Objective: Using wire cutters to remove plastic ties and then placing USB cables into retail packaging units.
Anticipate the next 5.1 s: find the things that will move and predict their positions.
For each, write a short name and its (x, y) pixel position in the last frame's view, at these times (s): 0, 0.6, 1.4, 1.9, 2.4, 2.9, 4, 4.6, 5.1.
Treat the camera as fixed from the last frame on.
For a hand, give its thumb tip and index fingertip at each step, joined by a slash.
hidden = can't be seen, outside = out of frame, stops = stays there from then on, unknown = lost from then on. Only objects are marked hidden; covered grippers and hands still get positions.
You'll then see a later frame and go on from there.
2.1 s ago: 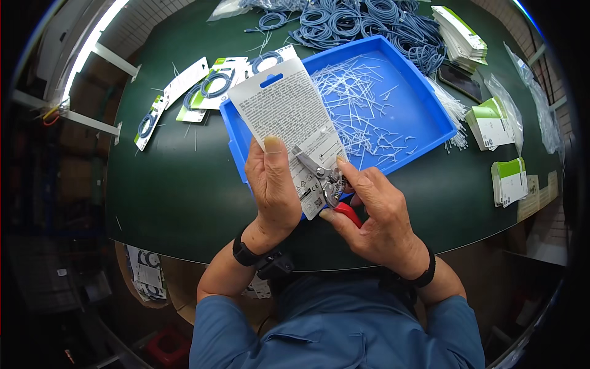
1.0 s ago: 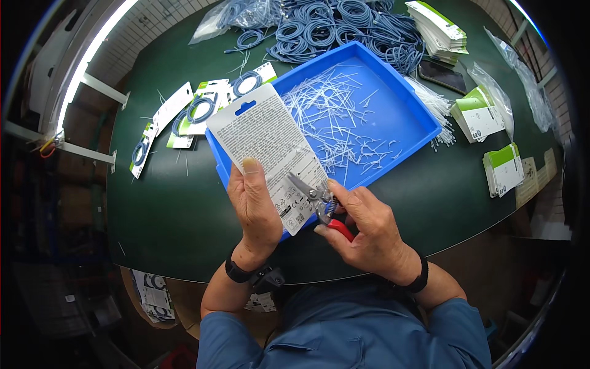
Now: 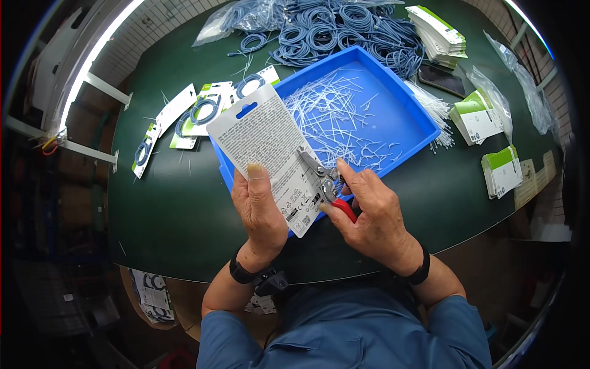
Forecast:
red-handled wire cutters: (330, 184) (338, 193) (332, 179) (289, 215) (289, 216) (294, 213) (274, 197) (297, 198) (358, 152)
retail card with blue USB cable: (270, 157) (291, 160) (229, 133) (182, 190) (188, 193) (196, 194) (200, 205) (196, 201) (162, 278)
left hand: (250, 166)/(265, 143) (281, 163)/(290, 144) (200, 135)/(216, 119) (166, 146)/(194, 174) (174, 140)/(205, 182) (179, 143)/(212, 186) (191, 159)/(214, 184) (181, 154)/(201, 180) (126, 241)/(167, 267)
right hand: (328, 209)/(341, 161) (336, 215)/(351, 173) (330, 211)/(330, 153) (309, 236)/(283, 192) (309, 235)/(283, 194) (315, 222)/(290, 192) (262, 215)/(266, 181) (285, 212)/(289, 187) (352, 162)/(351, 143)

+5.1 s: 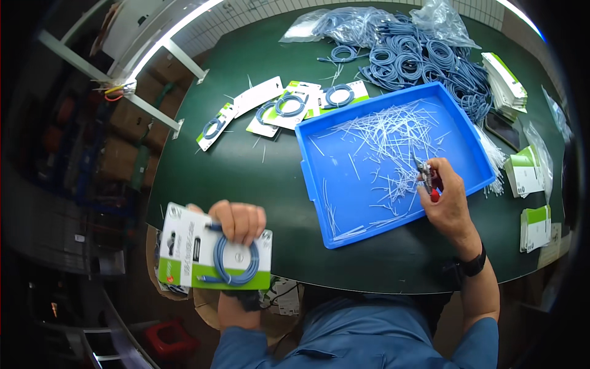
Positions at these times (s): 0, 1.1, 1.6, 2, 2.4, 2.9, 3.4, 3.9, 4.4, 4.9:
red-handled wire cutters: (428, 177) (424, 176) (419, 179) (434, 178) (409, 180) (399, 184) (400, 182) (399, 190) (408, 220) (406, 239)
retail card with blue USB cable: (292, 104) (292, 104) (286, 99) (268, 88) (346, 143) (354, 150) (356, 152) (361, 159) (385, 183) (379, 178)
left hand: (188, 203)/(226, 240) (295, 106)/(287, 97) (292, 115)/(276, 93) (269, 89)/(262, 77) (319, 134)/(328, 119) (329, 149)/(336, 136) (335, 156)/(345, 144) (343, 163)/(348, 141) (371, 173)/(379, 158) (359, 162)/(369, 151)
right hand: (420, 186)/(425, 168) (416, 188)/(425, 167) (412, 192)/(422, 168) (420, 195)/(427, 157) (405, 206)/(417, 158) (399, 211)/(412, 165) (399, 208)/(414, 162) (397, 218)/(411, 174) (401, 243)/(420, 208) (402, 258)/(417, 219)

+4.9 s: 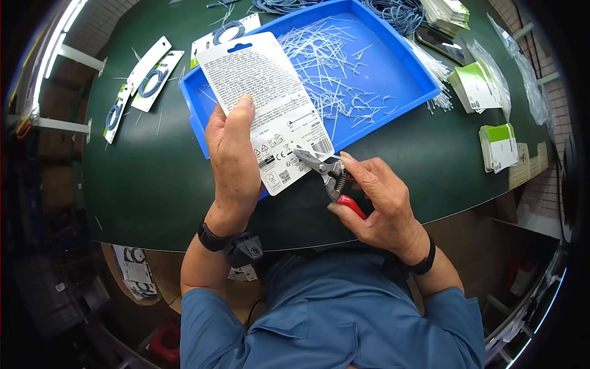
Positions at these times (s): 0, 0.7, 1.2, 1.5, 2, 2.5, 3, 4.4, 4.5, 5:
red-handled wire cutters: (336, 179) (329, 174) (326, 176) (311, 164) (299, 159) (324, 141) (294, 115) (285, 162) (287, 154) (281, 164)
retail card with blue USB cable: (267, 111) (256, 104) (260, 106) (260, 103) (257, 101) (261, 84) (159, 144) (154, 168) (166, 166) (187, 164)
left hand: (242, 99)/(258, 83) (239, 100)/(252, 79) (243, 98)/(258, 85) (238, 102)/(259, 90) (236, 102)/(261, 87) (242, 89)/(255, 75) (149, 101)/(172, 115) (113, 117)/(173, 145) (118, 115)/(177, 140) (156, 105)/(207, 141)
right hand: (339, 202)/(343, 153) (335, 198)/(334, 150) (331, 198)/(333, 152) (314, 196)/(320, 139) (308, 187)/(310, 130) (324, 172)/(336, 113) (304, 155)/(293, 88) (308, 178)/(278, 138) (298, 178)/(274, 134) (267, 175)/(268, 143)

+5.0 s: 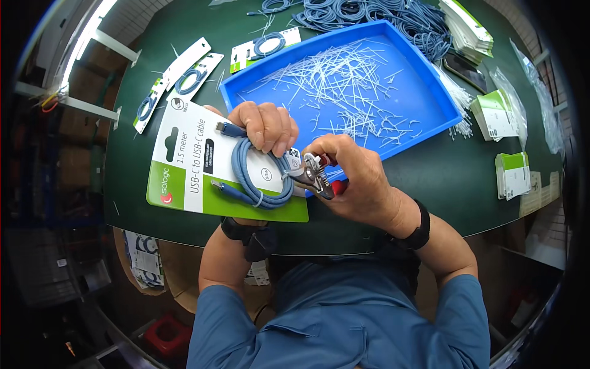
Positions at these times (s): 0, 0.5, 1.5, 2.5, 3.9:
red-handled wire cutters: (315, 174) (348, 145) (384, 103) (349, 123) (345, 126)
retail card with blue USB cable: (229, 164) (157, 209) hidden hidden hidden
retail card with blue USB cable: (265, 48) (265, 48) hidden (267, 43) (277, 104)
left hand: (203, 105)/(251, 145) (116, 158)/(159, 182) (120, 247)/(126, 223) (257, 65)/(262, 45) (244, 91)/(253, 69)
right hand: (300, 183)/(307, 154) (331, 153)/(340, 127) (367, 119)/(370, 95) (351, 138)/(357, 111) (347, 155)/(352, 96)

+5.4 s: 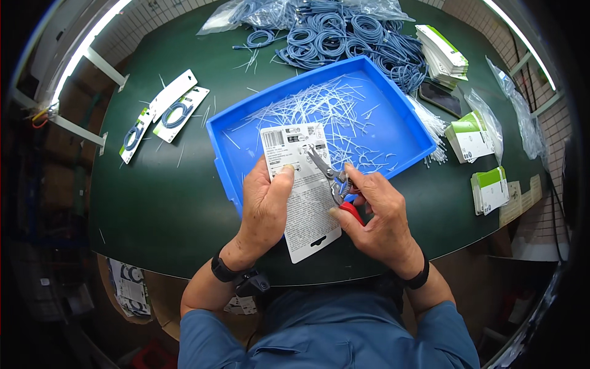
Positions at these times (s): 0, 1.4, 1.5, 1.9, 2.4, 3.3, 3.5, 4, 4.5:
red-handled wire cutters: (338, 184) (338, 198) (334, 210) (326, 212) (320, 211) (352, 154) (300, 179) (269, 194) (280, 206)
retail card with blue USB cable: (301, 189) (302, 188) (299, 187) (293, 182) (291, 176) (237, 153) (197, 183) (206, 188) (205, 193)
left hand: (285, 166)/(298, 148) (287, 159)/(300, 144) (282, 157)/(295, 141) (273, 155)/(288, 139) (272, 155)/(286, 138) (203, 120)/(225, 117) (193, 129)/(209, 153) (209, 129)/(228, 167) (208, 132)/(232, 181)
right hand: (338, 212)/(346, 165) (340, 221)/(345, 177) (338, 233)/(342, 188) (327, 237)/(332, 188) (323, 235)/(325, 188) (345, 189)/(351, 126) (310, 211)/(300, 152) (287, 228)/(271, 168) (294, 241)/(279, 185)

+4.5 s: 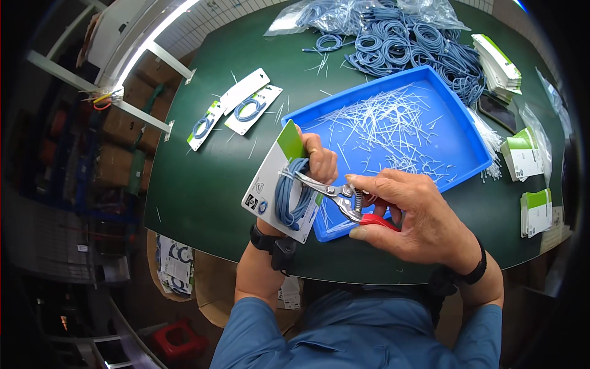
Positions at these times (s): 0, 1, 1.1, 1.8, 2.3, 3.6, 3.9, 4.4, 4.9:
red-handled wire cutters: (351, 201) (377, 204) (377, 205) (391, 166) (416, 178) (449, 139) (447, 141) (438, 144) (438, 143)
retail card with blue USB cable: (283, 183) (307, 187) (306, 186) (345, 191) (361, 208) hidden hidden hidden hidden
retail card with blue USB cable: (252, 109) (252, 109) (252, 109) (252, 109) (252, 109) (252, 109) (252, 109) (251, 111) (252, 123)
left hand: (292, 127)/(309, 174) (305, 129)/(323, 177) (303, 128)/(323, 176) (338, 135)/(361, 167) (356, 147)/(363, 169) (187, 265)/(201, 270) (220, 166)/(221, 172) (263, 117)/(249, 102) (260, 123)/(249, 113)
right hand: (359, 235)/(353, 182) (395, 237)/(380, 185) (394, 237)/(379, 187) (354, 190)/(372, 156) (374, 204)/(391, 178) (430, 148)/(432, 137) (430, 148)/(432, 138) (422, 154)/(420, 132) (423, 152)/(419, 127)

